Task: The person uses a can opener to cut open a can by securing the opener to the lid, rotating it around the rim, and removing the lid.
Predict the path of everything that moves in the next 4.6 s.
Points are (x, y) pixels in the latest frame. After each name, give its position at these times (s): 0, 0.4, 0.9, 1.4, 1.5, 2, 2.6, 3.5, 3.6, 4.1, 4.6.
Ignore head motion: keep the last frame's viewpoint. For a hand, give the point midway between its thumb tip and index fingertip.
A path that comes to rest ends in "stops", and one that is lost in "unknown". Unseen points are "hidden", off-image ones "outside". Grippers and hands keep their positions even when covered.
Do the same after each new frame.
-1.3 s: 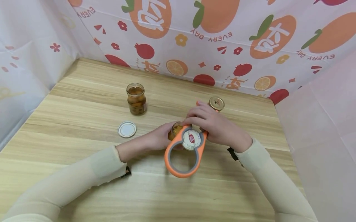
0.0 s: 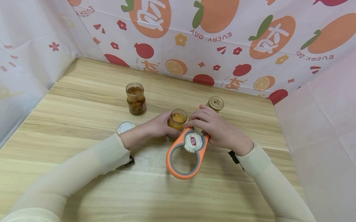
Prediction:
glass jar of orange fruit: (177, 121) (177, 118) (176, 115) (177, 110) stops
left hand: (174, 126) (174, 123) (173, 117) (173, 112) (173, 111) (173, 108) (168, 103) (171, 126) (172, 127) (178, 134) (180, 133)

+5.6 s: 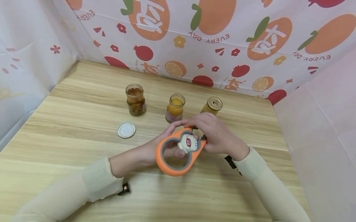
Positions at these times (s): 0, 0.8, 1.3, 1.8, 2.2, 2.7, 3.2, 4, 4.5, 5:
orange and gray jar opener: (182, 149) (185, 143) (185, 144) (187, 144) (188, 144) (188, 144) (189, 145) (193, 145) (198, 142) (203, 142)
white jar lid with red logo: (188, 143) (176, 133) (171, 139) (170, 140) (170, 141) (170, 142) (171, 143) (175, 144) (178, 145) (178, 145)
left hand: (178, 136) (171, 136) (167, 141) (163, 142) (162, 143) (162, 144) (160, 145) (169, 145) (190, 121) (200, 107)
right hand: (181, 134) (188, 130) (188, 130) (191, 130) (192, 131) (192, 132) (193, 132) (197, 132) (201, 130) (206, 129)

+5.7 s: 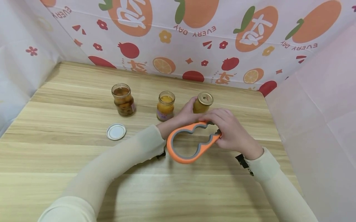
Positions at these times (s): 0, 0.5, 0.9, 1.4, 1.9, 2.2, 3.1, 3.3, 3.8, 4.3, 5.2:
slim glass jar of yellow fruit: (201, 106) (201, 106) (200, 109) (199, 114) (199, 122) (198, 129) (198, 135) (197, 136) (197, 136) (197, 137) hidden
gold jar lid: (205, 99) (205, 99) (204, 102) (203, 107) (203, 114) (202, 117) (204, 130) stops
left hand: (195, 104) (194, 107) (193, 110) (193, 115) (196, 123) (199, 130) (199, 126) (199, 125) (199, 126) (203, 130) unknown

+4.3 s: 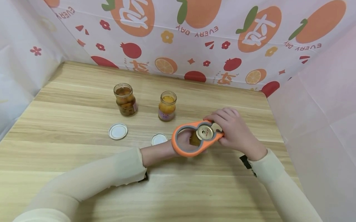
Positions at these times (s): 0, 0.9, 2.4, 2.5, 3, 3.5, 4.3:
orange and gray jar opener: (198, 136) (200, 137) (202, 139) (202, 140) (203, 142) (206, 141) (212, 142)
slim glass jar of yellow fruit: (199, 137) hidden (201, 140) (201, 140) (200, 141) (201, 137) (202, 127)
gold jar lid: (205, 133) (205, 132) (207, 133) (207, 133) (209, 135) (212, 135) (217, 136)
right hand: (201, 126) (200, 122) (195, 120) (196, 120) (202, 121) (204, 122) (211, 124)

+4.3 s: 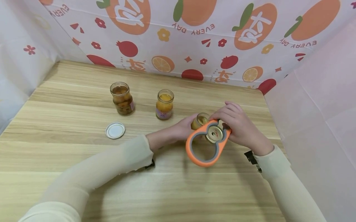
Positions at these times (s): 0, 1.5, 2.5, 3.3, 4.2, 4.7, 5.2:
orange and gray jar opener: (210, 140) (209, 142) (207, 138) (206, 136) (209, 136) (215, 133) (217, 133)
slim glass jar of yellow fruit: (200, 125) (204, 110) stops
gold jar lid: (215, 134) (214, 135) (212, 133) (211, 132) (207, 134) (205, 136) (205, 137)
left hand: (199, 127) (199, 111) (181, 109) (199, 123) (199, 129) (201, 139) (202, 139)
right hand: (209, 122) (207, 124) (206, 122) (200, 124) (209, 123) (217, 123) (217, 123)

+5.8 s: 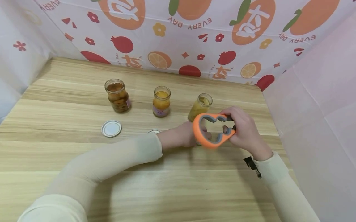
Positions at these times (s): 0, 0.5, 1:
orange and gray jar opener: (215, 129) (231, 107) (242, 104)
right hand: (216, 121) (218, 115) (225, 112)

